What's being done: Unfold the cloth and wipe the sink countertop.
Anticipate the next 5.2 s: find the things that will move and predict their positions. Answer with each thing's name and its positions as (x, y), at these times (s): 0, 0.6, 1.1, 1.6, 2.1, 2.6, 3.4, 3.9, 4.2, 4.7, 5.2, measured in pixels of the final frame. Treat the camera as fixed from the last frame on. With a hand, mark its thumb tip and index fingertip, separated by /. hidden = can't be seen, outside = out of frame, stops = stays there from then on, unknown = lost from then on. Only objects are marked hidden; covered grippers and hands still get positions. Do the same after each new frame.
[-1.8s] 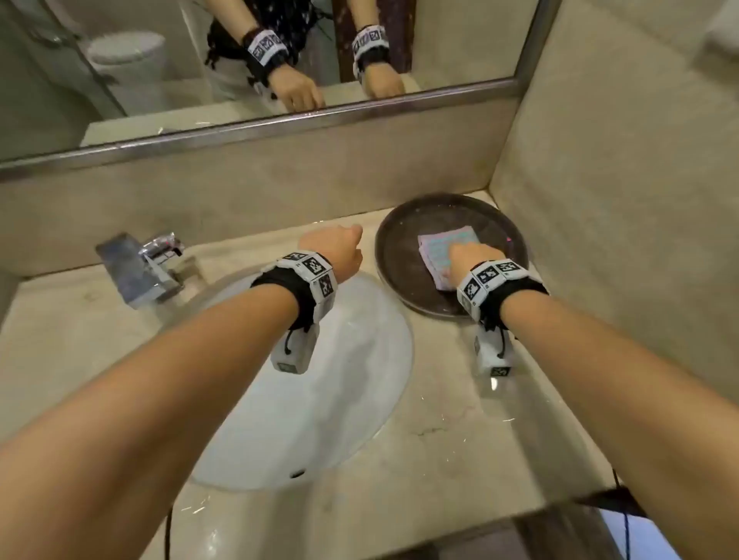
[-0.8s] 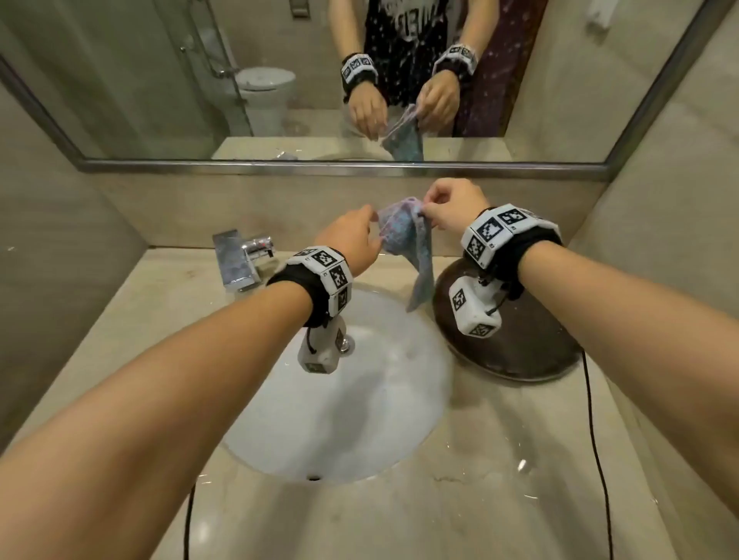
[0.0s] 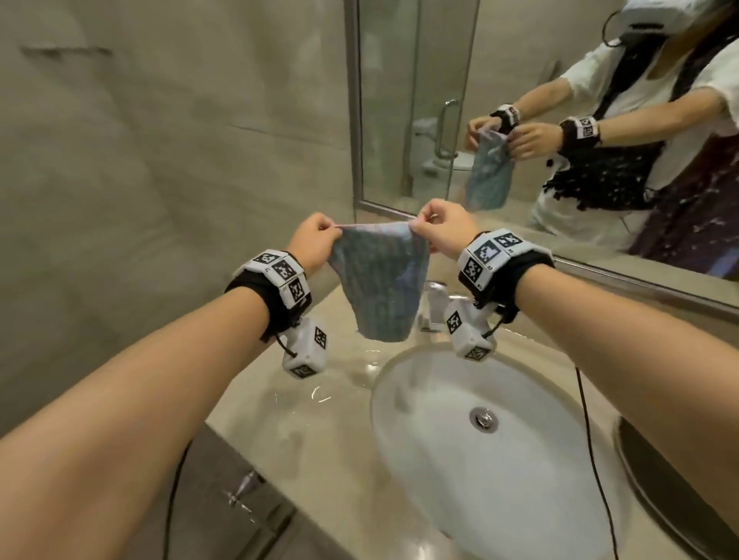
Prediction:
blue and pink striped cloth: (380, 277) (333, 330) (354, 344) (367, 313) (378, 294) (375, 299) (345, 337) (318, 371) (309, 387) (307, 394) (306, 402)
left hand: (339, 231)/(338, 233) (297, 286)/(295, 278) (345, 361)/(343, 340) (355, 322)/(351, 299) (366, 299)/(363, 280) (361, 304)/(360, 285) (326, 354)/(324, 328) (298, 391)/(293, 362) (289, 409)/(284, 378) (288, 419)/(281, 388) (290, 437)/(283, 394)
right hand: (407, 225)/(419, 227) (366, 288)/(373, 290) (357, 364)/(369, 338) (377, 329)/(394, 309) (384, 309)/(403, 294) (383, 316)/(401, 300) (360, 361)/(373, 338) (337, 398)/(347, 370) (331, 414)/(341, 383) (320, 412)/(340, 385) (308, 442)/(337, 386)

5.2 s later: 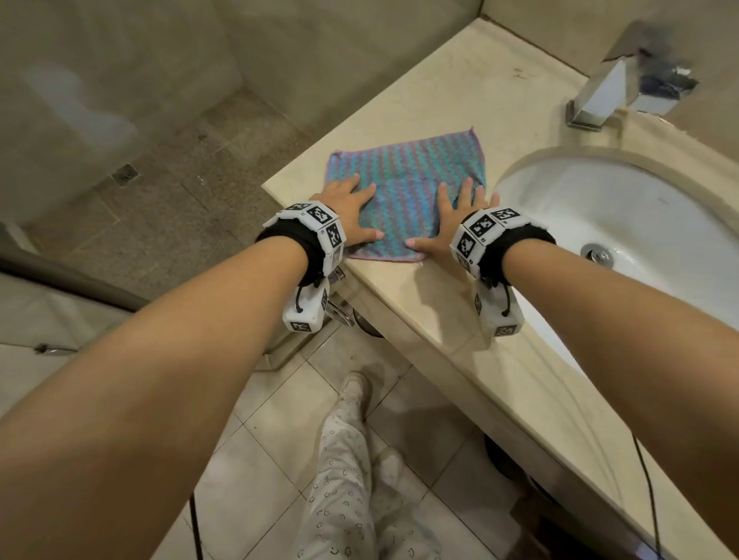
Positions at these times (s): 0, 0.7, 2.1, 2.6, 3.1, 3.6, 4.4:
blue and pink striped cloth: (404, 194) (412, 221) (371, 204) (400, 231) (464, 283) (537, 377) outside
left hand: (383, 233)/(372, 181) (397, 246)/(392, 204) (357, 216)/(343, 173) (390, 253)/(381, 201) (458, 315)/(460, 233) (524, 394)/(549, 315) outside
right hand: (403, 241)/(444, 183) (431, 261)/(457, 211) (381, 245)/(411, 183) (416, 285)/(440, 220) (486, 336)/(507, 274) (563, 422)/(601, 365) outside

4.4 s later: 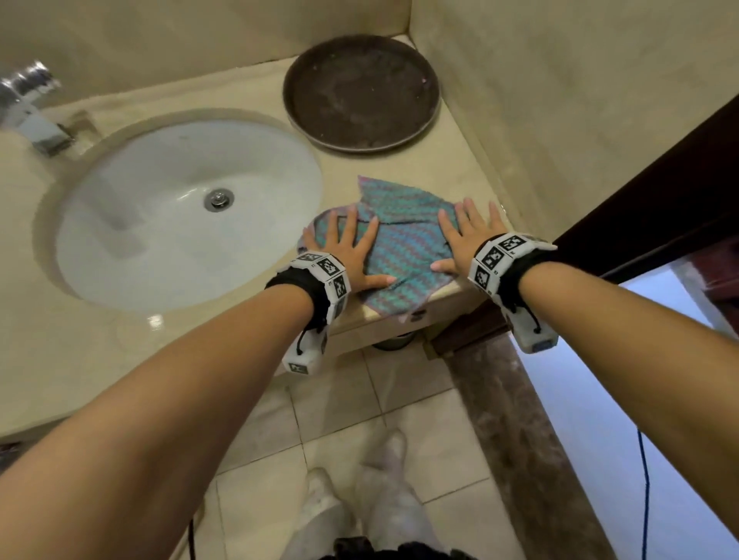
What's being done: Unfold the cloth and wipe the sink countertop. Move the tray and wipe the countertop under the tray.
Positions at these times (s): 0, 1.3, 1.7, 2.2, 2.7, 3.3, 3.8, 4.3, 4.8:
blue and pink striped cloth: (398, 245) (406, 196) (419, 212) (424, 220) (419, 212) (414, 207) (398, 239) (399, 235) (401, 218)
left hand: (398, 278)/(375, 218) (392, 205)/(386, 164) (403, 237)/(398, 191) (411, 250)/(403, 198) (412, 227)/(404, 173) (401, 232)/(393, 179) (382, 278)/(374, 223) (388, 273)/(375, 214) (343, 160)/(332, 163)
right hand: (429, 262)/(443, 211) (411, 207)/(433, 161) (428, 239)/(449, 193) (432, 248)/(452, 199) (420, 223)/(443, 175) (415, 222)/(440, 176) (406, 271)/(426, 218) (407, 262)/(426, 208) (409, 218)/(425, 166)

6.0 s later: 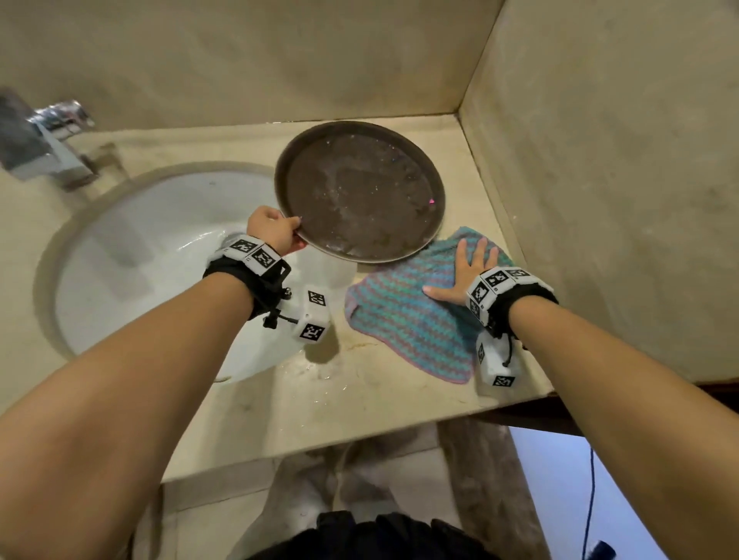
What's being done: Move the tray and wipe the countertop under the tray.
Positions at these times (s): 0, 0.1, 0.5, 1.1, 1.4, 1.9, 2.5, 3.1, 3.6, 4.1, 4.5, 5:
blue and pink striped cloth: (427, 306) (425, 307) (421, 290) (387, 215) (372, 194) (400, 192) (418, 186) (423, 179) (445, 250) (452, 289) stops
round dark brown tray: (360, 192) (337, 194) (277, 210) (252, 203) (231, 205) (279, 189) (303, 182) (306, 181) (337, 189) (404, 173) (404, 173) (410, 168)
left hand: (295, 221)/(285, 217) (271, 226)/(261, 224) (206, 257)/(198, 258) (174, 242)/(166, 241) (151, 244)/(141, 244) (201, 220)/(194, 219) (228, 204)/(223, 202) (231, 202)/(224, 200) (264, 211)/(259, 211) (348, 197)/(348, 209) (352, 203)/(342, 217) (430, 302)/(429, 266)
right hand: (422, 289)/(464, 242) (417, 285)/(462, 241) (399, 267)/(439, 221) (354, 202)/(378, 155) (335, 189)/(349, 140) (380, 191)/(404, 145) (391, 172)/(419, 132) (402, 192)/(429, 152) (434, 276)/(452, 225) (445, 314)/(466, 257) (444, 312)/(467, 256) (451, 306)/(461, 263)

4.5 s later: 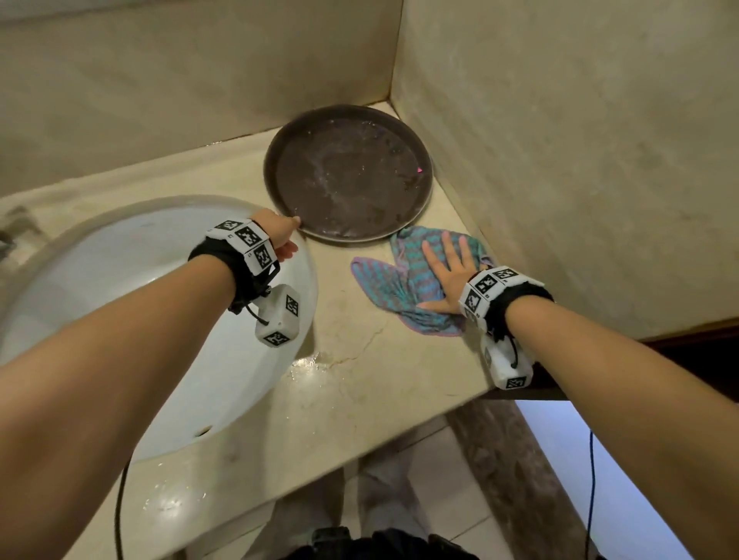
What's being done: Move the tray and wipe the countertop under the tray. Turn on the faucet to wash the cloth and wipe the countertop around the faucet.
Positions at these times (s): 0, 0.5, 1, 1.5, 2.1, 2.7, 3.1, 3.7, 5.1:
blue and pink striped cloth: (420, 281) (424, 284) (401, 294) (293, 286) (188, 167) (115, 185) (76, 195) (205, 157) (61, 231)
left hand: (299, 218)/(292, 233) (399, 303)/(391, 266) (380, 318)/(372, 290) (255, 288)/(253, 280) (171, 187)/(167, 165) (94, 219)/(110, 194) (68, 237)/(60, 205) (199, 182)/(203, 162) (79, 268)/(57, 240)
right hand: (417, 307)/(428, 245) (422, 300)/(424, 254) (416, 329)/(389, 281) (307, 269)/(290, 272) (212, 180)/(214, 148) (145, 205)/(138, 172) (119, 225)/(86, 195) (240, 181)/(225, 154) (92, 226)/(84, 229)

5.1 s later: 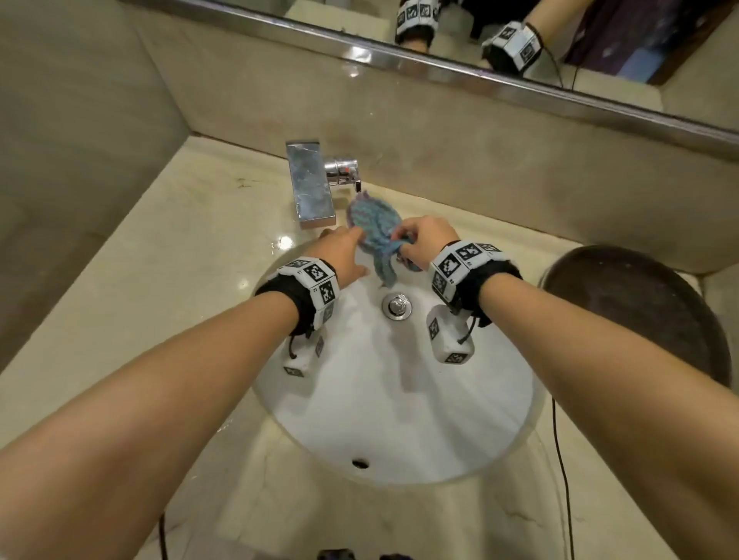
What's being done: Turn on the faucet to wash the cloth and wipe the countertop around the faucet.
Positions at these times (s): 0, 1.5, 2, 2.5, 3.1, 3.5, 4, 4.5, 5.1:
blue and pink striped cloth: (378, 234) (323, 262) (320, 272) (372, 267) (395, 266) (401, 263) (412, 279) (413, 291) (418, 274)
left hand: (369, 268)/(365, 235) (320, 244)/(323, 233) (317, 256)/(323, 245) (356, 264)/(368, 250) (410, 303)/(404, 259) (417, 299)/(427, 275) (411, 313)/(416, 302) (416, 303)/(404, 298) (420, 302)/(415, 265)
right hand: (402, 245)/(391, 242) (361, 194)/(349, 182) (344, 196)/(341, 167) (368, 296)/(373, 274) (414, 287)/(394, 265) (417, 272)/(410, 254) (415, 292)/(403, 251) (419, 292)/(423, 294) (410, 302)/(424, 271)

